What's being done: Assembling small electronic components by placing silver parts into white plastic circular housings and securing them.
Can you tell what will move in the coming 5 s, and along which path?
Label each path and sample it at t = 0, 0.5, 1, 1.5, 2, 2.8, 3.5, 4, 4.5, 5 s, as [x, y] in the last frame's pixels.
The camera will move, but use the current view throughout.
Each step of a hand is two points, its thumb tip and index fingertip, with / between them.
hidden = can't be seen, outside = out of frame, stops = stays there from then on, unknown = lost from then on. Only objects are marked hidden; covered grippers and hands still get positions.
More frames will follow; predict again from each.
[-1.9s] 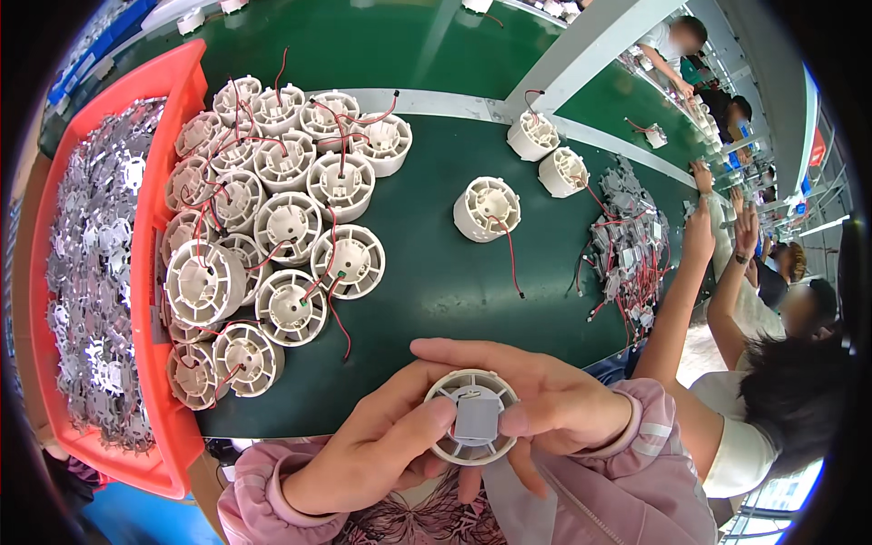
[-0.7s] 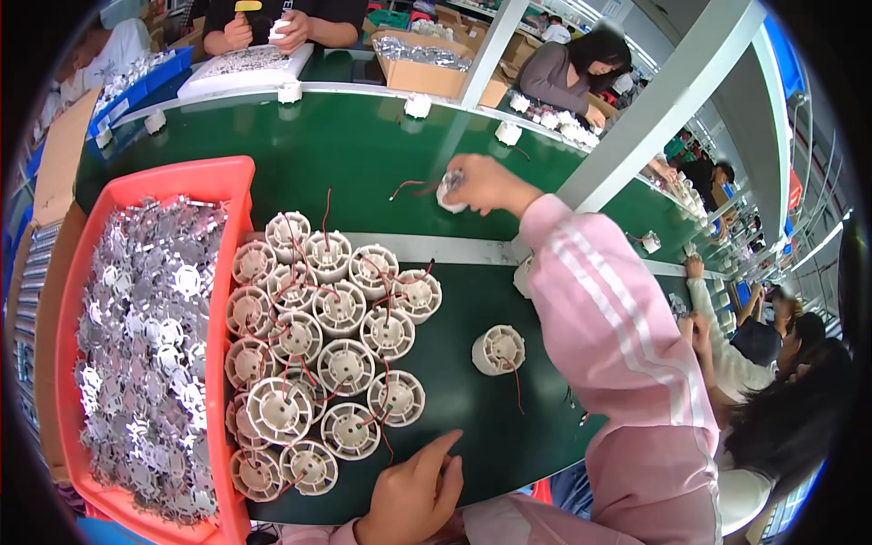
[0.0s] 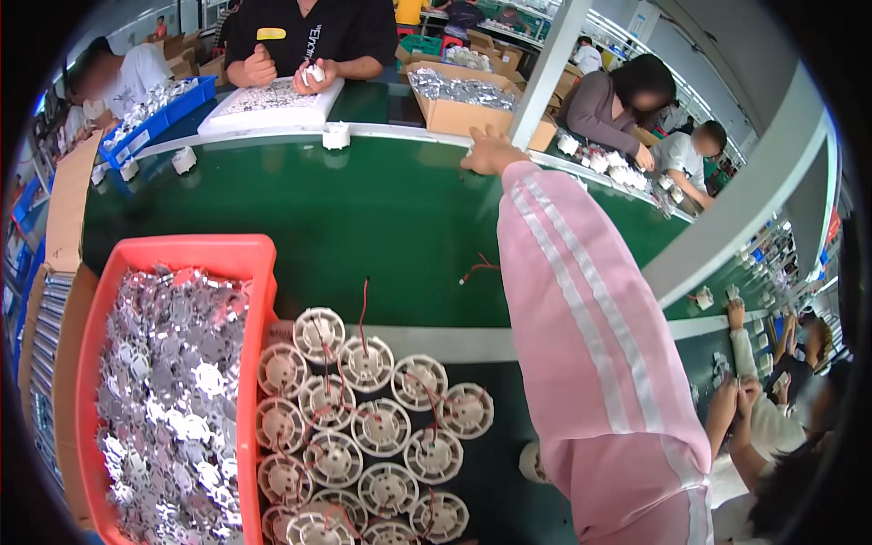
white circular housing with red wire: [466, 167] [459, 178] outside outside outside outside stops
silver plate with square battery: hidden hidden hidden hidden hidden hidden hidden [700, 435] outside outside
left hand: outside/[466, 540] outside outside outside outside outside outside outside outside outside
right hand: [467, 160]/[471, 128] [464, 207]/[443, 157] outside outside outside [665, 432]/[666, 412] [669, 429]/[668, 407] [679, 458]/[695, 439] outside outside

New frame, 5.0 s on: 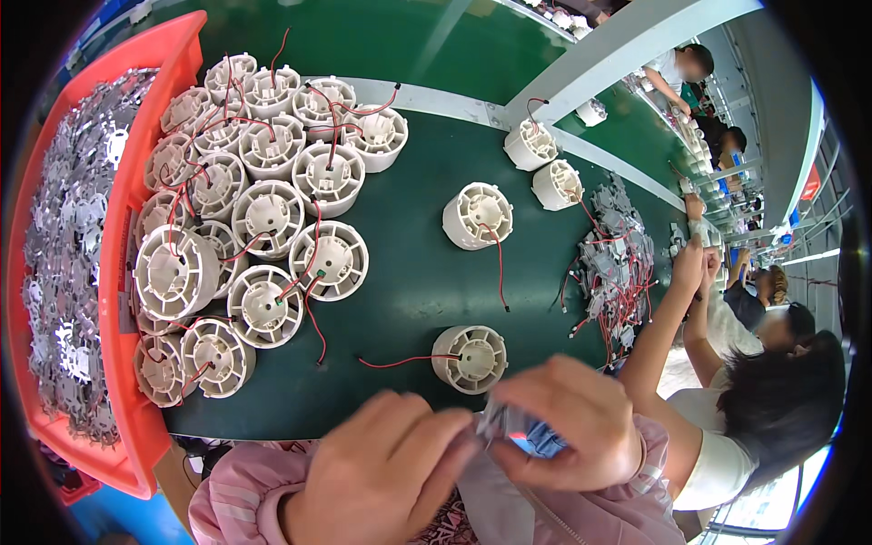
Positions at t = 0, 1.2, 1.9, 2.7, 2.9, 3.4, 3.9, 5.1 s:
white circular housing with red wire: [470, 358] [468, 370] [474, 373] [476, 380] [476, 378] [470, 380] [467, 382] [461, 368]
silver plate with square battery: [496, 421] [495, 381] [494, 382] [496, 389] [492, 387] [481, 392] [464, 394] [468, 390]
left hand: [455, 452]/[457, 425] [426, 413]/[442, 373] [466, 415]/[463, 341] [473, 418]/[464, 346] [474, 415]/[463, 345] [465, 415]/[456, 350] [457, 420]/[448, 353] [426, 382]/[433, 333]
right hand: [495, 451]/[487, 404] [495, 409]/[485, 357] [494, 411]/[483, 365] [500, 415]/[491, 362] [493, 410]/[486, 358] [486, 395]/[474, 357] [465, 387]/[447, 337] [486, 389]/[450, 324]

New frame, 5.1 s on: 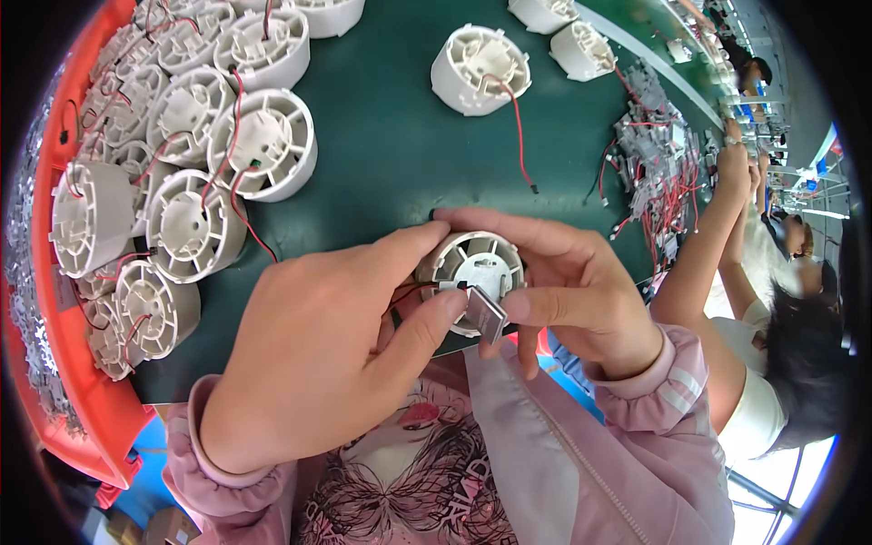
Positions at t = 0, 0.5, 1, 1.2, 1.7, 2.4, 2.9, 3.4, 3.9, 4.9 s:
white circular housing with red wire: [473, 281] [470, 284] [471, 266] [466, 272] [462, 259] [501, 347] [498, 413] [502, 433] [491, 445] [497, 394]
silver plate with square battery: [484, 312] [481, 325] [483, 291] [481, 294] [479, 286] [545, 344] [531, 392] [530, 429] [535, 443] [589, 408]
left hand: [425, 304]/[431, 235] [423, 294]/[433, 251] [430, 280]/[437, 235] [438, 285]/[445, 236] [429, 275]/[435, 222] [436, 318]/[437, 281] [496, 452]/[490, 369] [481, 460]/[495, 405] [491, 500]/[518, 333] [472, 475]/[432, 458]
right hand: [508, 311]/[457, 222] [501, 314]/[458, 220] [497, 304]/[456, 205] [499, 302]/[446, 205] [490, 283]/[440, 192] [512, 435]/[465, 246] [575, 510]/[424, 256] [584, 456]/[398, 323] [567, 463]/[388, 359] [496, 458]/[479, 326]

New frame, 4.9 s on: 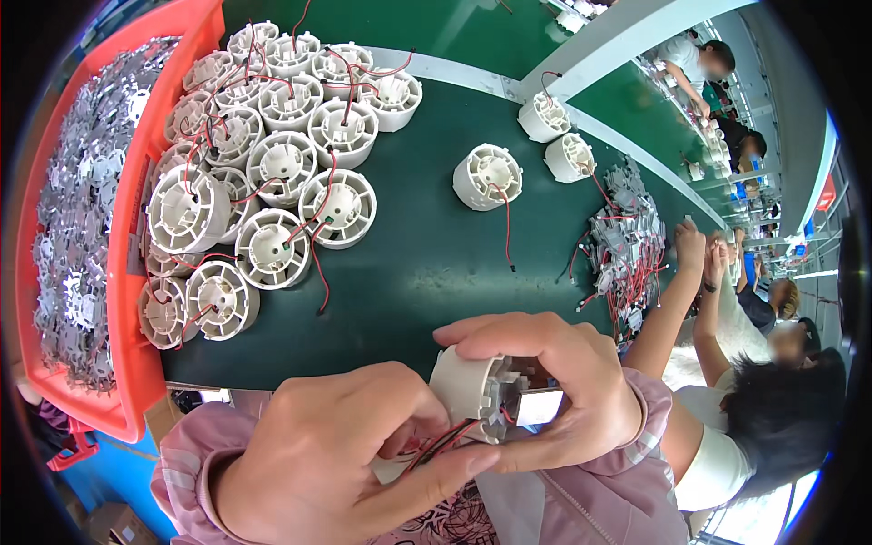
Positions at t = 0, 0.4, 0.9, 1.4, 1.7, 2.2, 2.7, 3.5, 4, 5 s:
white circular housing with red wire: [473, 392] [490, 384] [478, 458] [467, 479] [461, 485] [443, 475] [446, 467] [451, 377] [452, 357] [550, 47]
silver plate with square battery: [535, 406] [544, 398] hidden hidden hidden hidden hidden [465, 369] [478, 358] [558, 33]
left hand: [452, 449]/[426, 429] [430, 470]/[447, 399] [443, 493]/[444, 397] [434, 515]/[440, 431] [445, 492]/[461, 447] [403, 513]/[433, 417] [407, 505]/[428, 418] [418, 369]/[464, 404] [450, 369]/[445, 379] [406, 345]/[413, 311]
right hand: [469, 454]/[465, 342] [468, 451]/[470, 360] [505, 492]/[468, 394] [498, 500]/[421, 430] [500, 508]/[417, 440] [505, 505]/[426, 431] [489, 488]/[419, 392] [479, 416]/[390, 327] [478, 409]/[419, 299] outside

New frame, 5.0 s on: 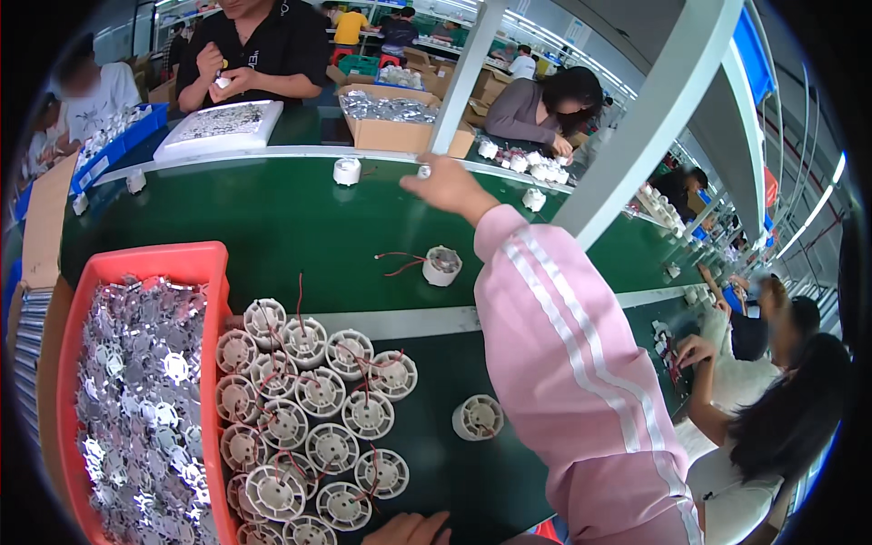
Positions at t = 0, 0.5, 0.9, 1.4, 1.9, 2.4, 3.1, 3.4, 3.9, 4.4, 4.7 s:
white circular housing with red wire: [425, 170] [437, 191] [374, 224] [428, 313] [518, 454] [514, 417] stops
white circular housing with red wire: [347, 172] [347, 172] [347, 254] outside outside [479, 513] [485, 495] stops
silver plate with square battery: hidden hidden hidden hidden hidden hidden [594, 397] [590, 391] [595, 396] outside [505, 539]
left hand: [444, 534]/[444, 513] [446, 544]/[444, 524] [441, 543]/[446, 524] outside/[427, 535] outside/[445, 517] [461, 525]/[443, 520] [451, 544]/[435, 523] [450, 544]/[446, 519] [463, 544]/[469, 528] outside/[526, 544] outside
right hand: [406, 187]/[420, 166] [415, 185]/[423, 166] [355, 213]/[344, 197] outside [510, 478]/[522, 436] [472, 534]/[473, 483] [597, 421]/[598, 399] [593, 400]/[593, 379] [599, 402]/[594, 381] outside/[532, 539] outside/[500, 527]

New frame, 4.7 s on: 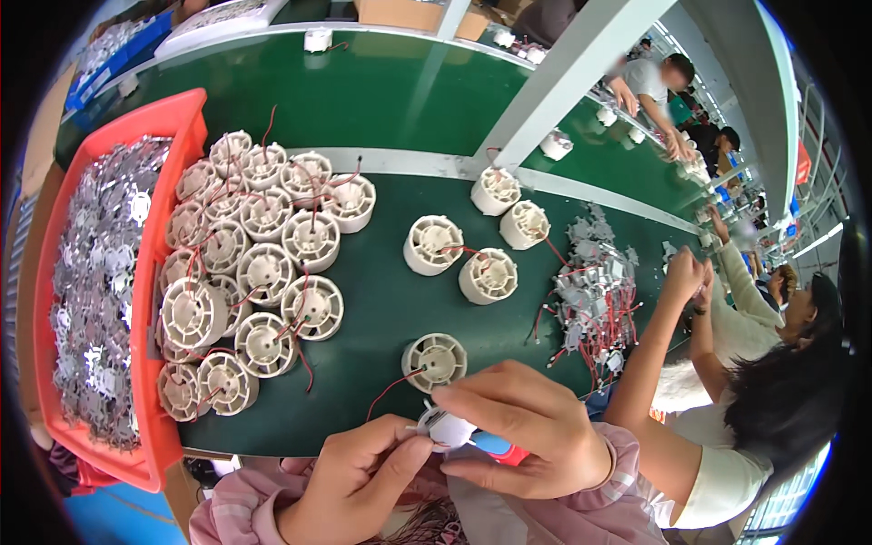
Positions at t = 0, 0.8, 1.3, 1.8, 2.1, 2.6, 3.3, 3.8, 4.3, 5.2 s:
white circular housing with red wire: [435, 362] [428, 362] [436, 376] [442, 381] [444, 380] [452, 381] [453, 382] [451, 385] [448, 385] [437, 371]
silver plate with square battery: [447, 426] [459, 376] [449, 374] [447, 386] [450, 383] [455, 382] [454, 385] [458, 386] [448, 400] [450, 371]
left hand: [411, 448]/[420, 456] [398, 420]/[398, 390] [441, 416]/[422, 342] [441, 422]/[428, 350] [443, 419]/[426, 350] [447, 418]/[433, 350] [445, 418]/[434, 350] [448, 416]/[432, 352] [444, 420]/[429, 354] [407, 399]/[406, 365]
right hand: [447, 465]/[437, 401] [469, 404]/[451, 354] [465, 403]/[434, 353] [459, 419]/[434, 365] [464, 415]/[436, 361] [468, 413]/[442, 360] [467, 410]/[443, 366] [470, 409]/[454, 360] [451, 396]/[433, 356] [445, 391]/[429, 340]

